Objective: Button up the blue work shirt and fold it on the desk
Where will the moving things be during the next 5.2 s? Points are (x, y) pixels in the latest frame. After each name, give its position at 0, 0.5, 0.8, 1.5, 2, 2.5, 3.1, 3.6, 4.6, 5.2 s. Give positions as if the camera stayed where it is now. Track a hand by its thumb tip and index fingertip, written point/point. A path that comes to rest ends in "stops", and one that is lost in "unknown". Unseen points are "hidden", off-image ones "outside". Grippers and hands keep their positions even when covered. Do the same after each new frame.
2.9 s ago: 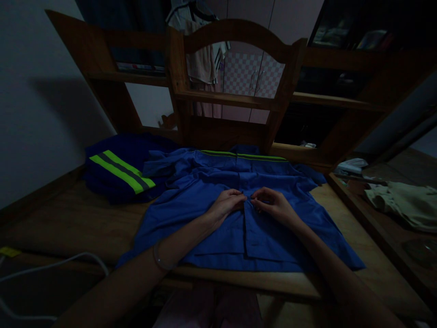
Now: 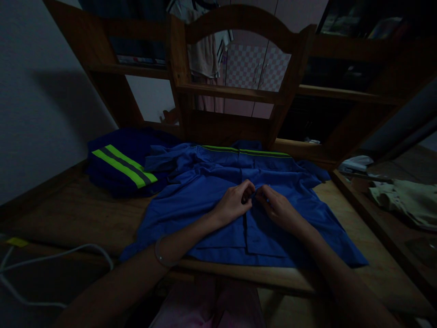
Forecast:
left hand: (250, 201)/(258, 193) (250, 199)/(261, 194) (247, 194)/(251, 189) (244, 181)/(241, 197) (255, 204)/(253, 197) (253, 202)/(251, 189) (253, 200)/(252, 194) (253, 202)/(251, 199) (253, 204)/(253, 201) (252, 208)/(253, 204)
right hand: (261, 198)/(258, 200) (260, 196)/(260, 199) (261, 203)/(260, 201) (252, 216)/(248, 212) (256, 208)/(254, 199) (256, 214)/(252, 202) (260, 209)/(250, 206) (267, 198)/(261, 194) (264, 200)/(260, 203) (258, 206)/(257, 204)

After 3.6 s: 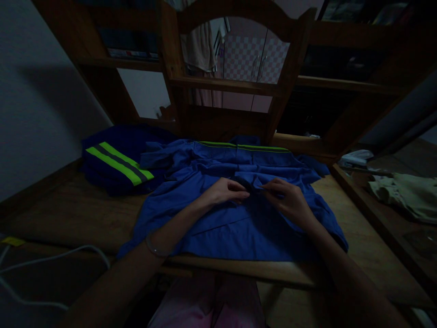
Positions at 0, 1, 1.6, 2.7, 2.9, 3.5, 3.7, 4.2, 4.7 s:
left hand: (251, 197)/(249, 194) (250, 199)/(251, 196) (250, 203)/(251, 199) (252, 189)/(248, 188) (251, 188)/(247, 188) (250, 202)/(246, 198) stops
right hand: (265, 193)/(259, 189) (261, 195)/(257, 198) (255, 201)/(255, 199) (254, 201)/(252, 190) (254, 197)/(253, 188) (255, 197)/(255, 197) (256, 200)/(255, 200) (258, 197)/(257, 200) (259, 196)/(258, 200)

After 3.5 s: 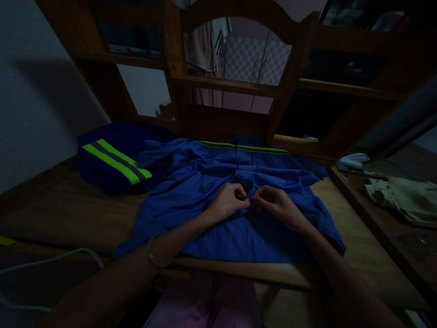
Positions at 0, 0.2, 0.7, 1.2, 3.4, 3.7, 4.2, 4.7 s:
blue work shirt with reflective stripe: (236, 200) (237, 201) (236, 200) (236, 200) hidden hidden hidden (257, 243)

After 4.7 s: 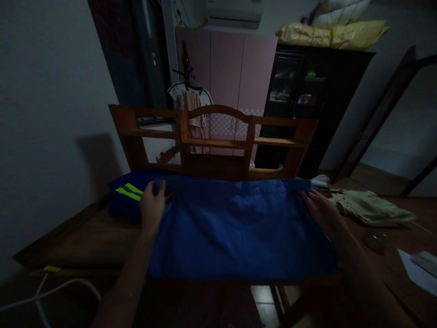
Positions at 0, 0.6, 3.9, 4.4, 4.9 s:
blue work shirt with reflective stripe: (240, 228) (234, 223) (188, 223) (183, 227) (174, 226)
left hand: (165, 186)/(163, 187) (183, 184)/(179, 183) unknown
right hand: (306, 192)/(296, 191) (274, 194)/(274, 188) (128, 239)/(134, 233) (165, 202)/(175, 191) (149, 190)/(154, 175)

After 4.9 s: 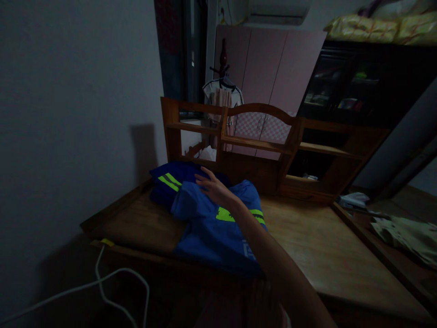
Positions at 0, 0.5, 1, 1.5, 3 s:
blue work shirt with reflective stripe: (220, 226) (227, 229) (257, 234) (355, 247) (343, 248)
left hand: (277, 309)/(287, 292) (207, 257)/(192, 235) (232, 258)/(236, 255) (337, 270)/(334, 260) (277, 199)/(274, 200)
right hand: (199, 185)/(201, 169) (253, 196)/(258, 200) (275, 202)/(275, 201) (358, 213)/(364, 202) (343, 233)/(340, 220)

